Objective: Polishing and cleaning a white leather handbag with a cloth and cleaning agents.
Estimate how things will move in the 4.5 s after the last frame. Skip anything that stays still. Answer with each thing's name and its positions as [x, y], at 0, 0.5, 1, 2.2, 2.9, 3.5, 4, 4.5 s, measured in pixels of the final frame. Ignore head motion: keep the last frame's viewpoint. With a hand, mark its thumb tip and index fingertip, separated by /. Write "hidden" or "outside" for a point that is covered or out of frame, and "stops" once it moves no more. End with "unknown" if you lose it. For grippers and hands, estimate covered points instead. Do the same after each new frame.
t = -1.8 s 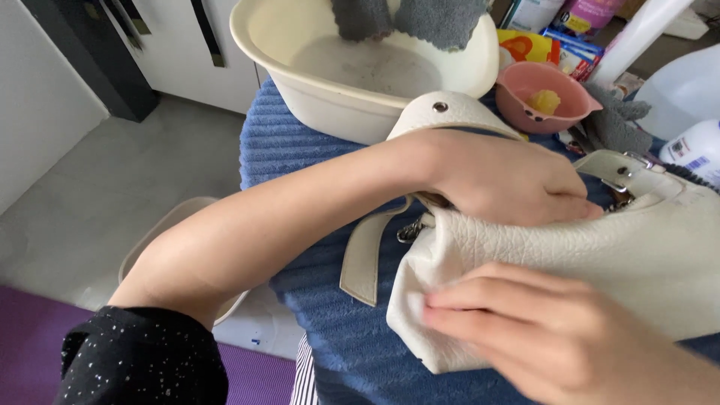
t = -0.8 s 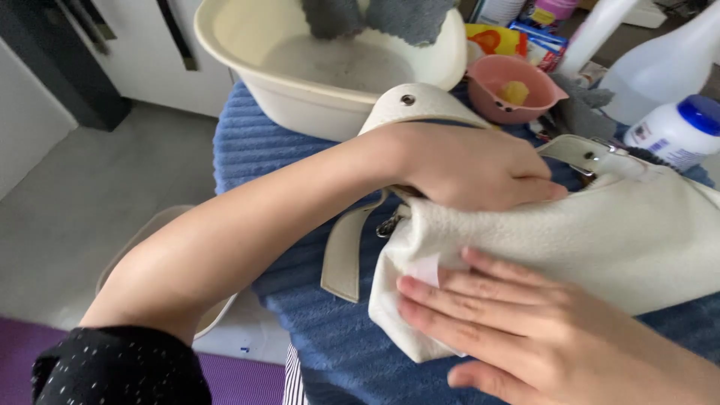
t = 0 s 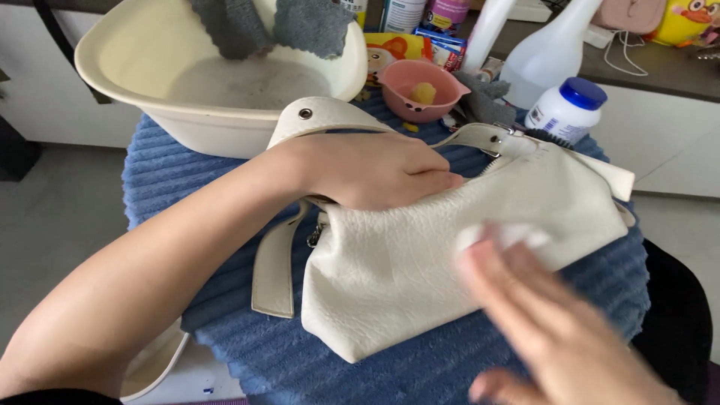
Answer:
small white wiping cloth: [501, 236] [569, 212] [580, 186] [514, 200] [536, 177] [529, 151] [522, 200] [584, 202]
left hand: [463, 182]/[409, 200] [462, 182]/[407, 200] [461, 177]/[403, 196] [456, 182]/[400, 198] [460, 191]/[406, 196] [463, 229]/[420, 208] [465, 236]/[421, 216] [464, 228]/[412, 206]
right hand: [470, 376]/[470, 248] [488, 282]/[537, 211] [525, 260]/[549, 194] [522, 235]/[499, 185] [538, 201]/[524, 178] [547, 189]/[517, 170] [534, 267]/[515, 212] [569, 245]/[568, 201]

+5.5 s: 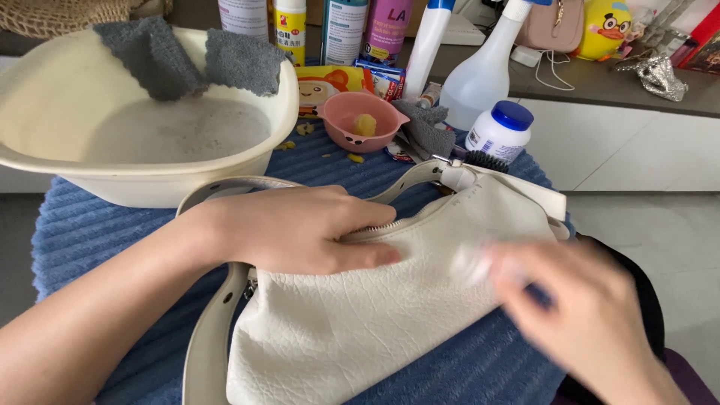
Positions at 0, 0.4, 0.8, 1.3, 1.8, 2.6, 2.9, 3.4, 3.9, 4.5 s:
white leather handbag: [399, 298] [389, 297] [392, 294] [397, 287] [413, 265] [394, 255] [388, 259] [389, 249] [381, 268] [363, 272]
small white wiping cloth: [475, 266] [436, 219] [511, 200] [515, 209] [441, 290] [550, 163] [532, 174] [541, 173] [410, 247] [363, 288]
left hand: [398, 257]/[344, 247] [396, 256]/[336, 248] [394, 250]/[335, 243] [390, 247]/[349, 236] [349, 340]/[345, 327] [287, 253]/[298, 261] [277, 251]/[300, 246] [276, 253]/[301, 246] [320, 369]/[332, 325] [189, 368]/[191, 312]
right hand: [498, 273]/[487, 255] [423, 315]/[437, 219] [481, 221]/[509, 182] [490, 240]/[502, 199] [470, 331]/[445, 305] [559, 181]/[545, 166] [546, 215]/[528, 186] [549, 209]/[530, 190] [446, 281]/[419, 261] [378, 375]/[339, 322]

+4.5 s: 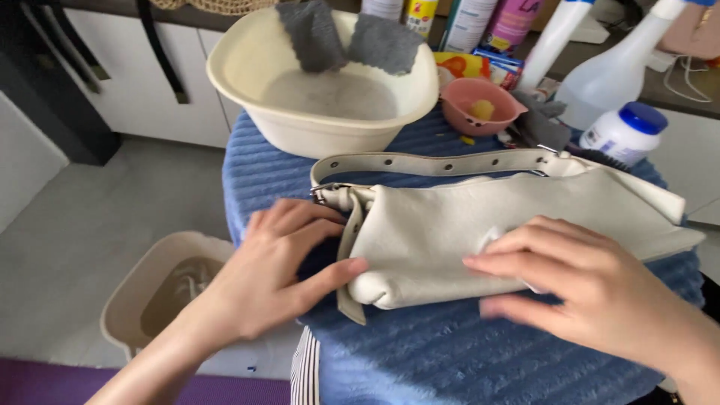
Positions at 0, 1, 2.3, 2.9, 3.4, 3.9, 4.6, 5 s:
white leather handbag: [501, 225] [616, 231] [570, 188] [474, 282] [525, 238] [535, 212] [558, 303] [486, 321]
small white wiping cloth: [493, 242] hidden hidden [523, 253] [640, 130] [653, 91] [611, 131] [443, 217]
left hand: [359, 268]/[346, 235] [577, 115]/[597, 74] [702, 102]/[646, 131] [576, 153]/[575, 156] [582, 113]/[608, 136] [616, 56]/[578, 86] [536, 203]/[476, 190] [440, 147]/[443, 180]
right hand: [494, 315]/[469, 264] [658, 279]/[658, 261] [411, 305]/[373, 280] [461, 216]/[432, 195] [561, 111]/[633, 32] [640, 99]/[673, 71] [644, 173]/[664, 165] [465, 211]/[451, 177]

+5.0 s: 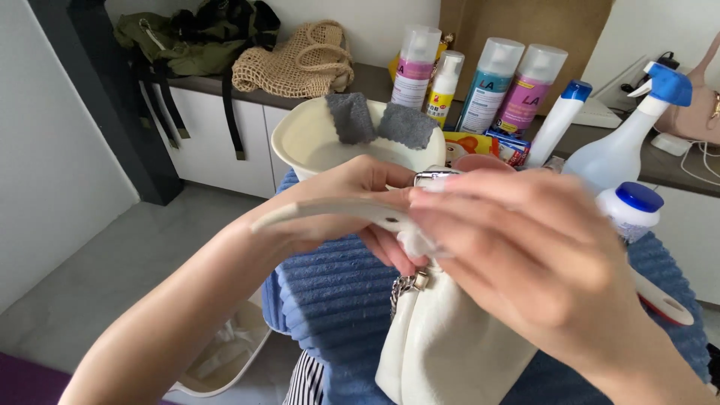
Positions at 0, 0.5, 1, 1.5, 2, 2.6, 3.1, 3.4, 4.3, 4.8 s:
white leather handbag: [461, 332] [477, 336] [501, 312] [523, 293] [459, 294] [534, 273] [542, 262] [559, 265] [480, 308] [489, 309]
small white wiping cloth: [416, 236] [449, 201] [520, 182] outside [456, 226] [418, 263] [442, 249] [469, 292] [456, 178] [491, 209]
left hand: [429, 199]/[434, 224] [438, 212]/[437, 241] [502, 239]/[478, 218] [475, 252]/[463, 245] [395, 184]/[389, 192] [447, 220]/[434, 214] [439, 206]/[429, 214] [458, 223]/[455, 226] [433, 225]/[449, 220] [439, 249]/[439, 271]
right hand: [431, 234]/[420, 212] [423, 209]/[429, 174] [489, 184]/[528, 133] outside [438, 252]/[435, 207] [407, 260]/[449, 222] [421, 243]/[447, 188] [434, 223]/[433, 207] [478, 251]/[434, 214] [484, 225]/[478, 226]

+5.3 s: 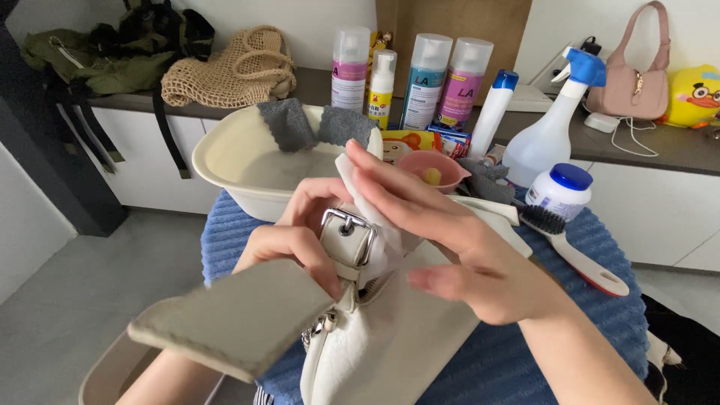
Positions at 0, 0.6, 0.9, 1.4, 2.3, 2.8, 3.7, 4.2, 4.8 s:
white leather handbag: [411, 321] [413, 330] [411, 329] [399, 310] [400, 316] [382, 327] [392, 302] [393, 316] [387, 336]
small white wiping cloth: [371, 214] [396, 236] [399, 215] [401, 205] [361, 197] [353, 217] [420, 178] [362, 221] [358, 231]
left hand: [310, 286]/[325, 303] [350, 322]/[359, 312] [305, 272]/[337, 260] [383, 199]/[387, 238] [322, 190]/[400, 218] [321, 186]/[367, 262] [351, 215]/[373, 213] [348, 225]/[383, 208] [391, 293]/[381, 181]
right hand: [398, 270]/[354, 180] [369, 234]/[360, 204] [397, 194]/[381, 176] [410, 202]/[381, 156] [374, 232]/[350, 179] [381, 244]/[344, 207] [437, 186]/[463, 168] [392, 244]/[352, 202] [368, 241]/[347, 222]

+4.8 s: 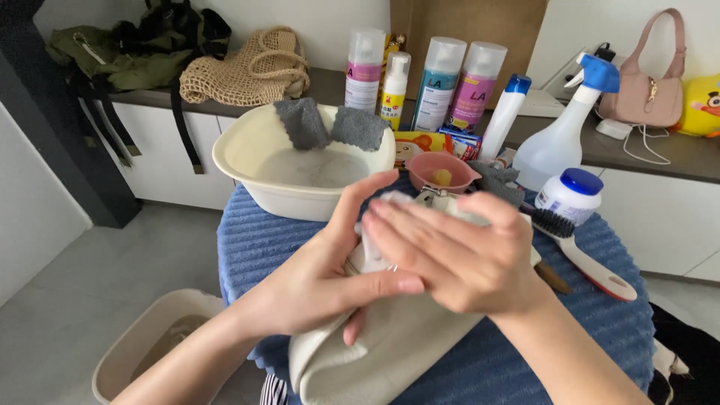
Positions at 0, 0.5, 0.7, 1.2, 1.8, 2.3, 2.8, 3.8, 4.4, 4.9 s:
white leather handbag: [405, 326] [407, 314] [418, 310] [424, 286] [433, 243] [487, 255] [464, 255] [466, 248] [467, 255] [458, 257]
small white wiping cloth: [380, 225] [390, 203] [417, 183] [509, 138] [669, 52] [499, 142] [500, 141] [524, 142] [504, 169] [550, 151]
left hand: [411, 285]/[402, 179] [383, 272]/[388, 186] [380, 300]/[394, 246] [375, 292]/[380, 264] [335, 197]/[339, 136] [499, 196]/[484, 127] [502, 166]/[466, 145] [474, 163]/[469, 165] [514, 187]/[476, 159] [457, 119]/[445, 165]
right hand: [391, 235]/[370, 216] [418, 189]/[397, 185] [441, 170]/[418, 168] [530, 129]/[517, 127] [670, 68]/[662, 67] [533, 148]/[506, 139] [517, 144]/[505, 148] [552, 153]/[535, 130] [499, 175]/[488, 155] [598, 138]/[527, 159]

